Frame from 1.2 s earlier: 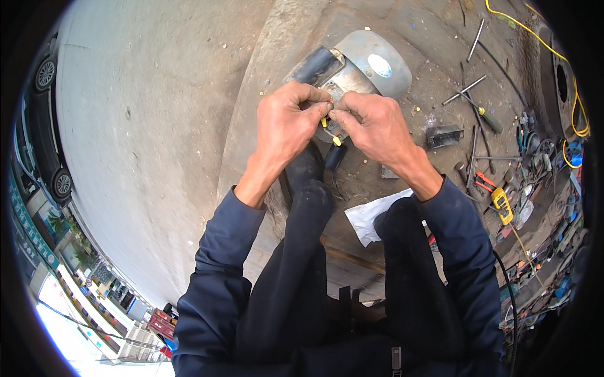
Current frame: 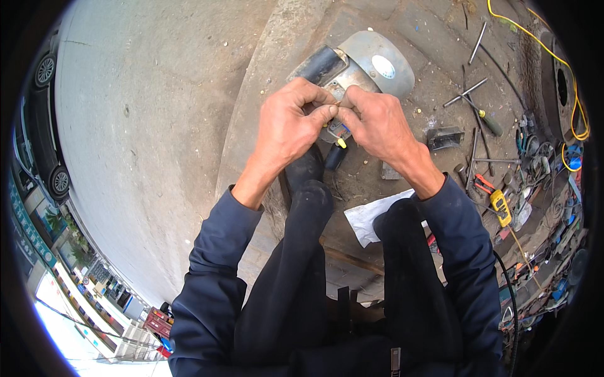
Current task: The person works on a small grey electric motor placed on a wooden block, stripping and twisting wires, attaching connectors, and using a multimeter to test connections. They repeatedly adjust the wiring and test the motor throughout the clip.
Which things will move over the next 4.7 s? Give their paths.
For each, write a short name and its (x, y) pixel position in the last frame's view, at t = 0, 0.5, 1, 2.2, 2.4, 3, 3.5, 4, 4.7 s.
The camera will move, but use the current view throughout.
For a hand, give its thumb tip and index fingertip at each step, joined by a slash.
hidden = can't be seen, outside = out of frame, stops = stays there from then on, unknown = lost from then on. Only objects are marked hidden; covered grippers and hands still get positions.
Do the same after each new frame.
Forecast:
right hand: (341, 110)/(351, 107) (339, 112)/(353, 108) (337, 111)/(351, 108) (349, 101)/(353, 105) (348, 101)/(351, 106) (353, 101)/(358, 108) (360, 103)/(361, 110) (349, 110)/(357, 109) (348, 116)/(351, 104)

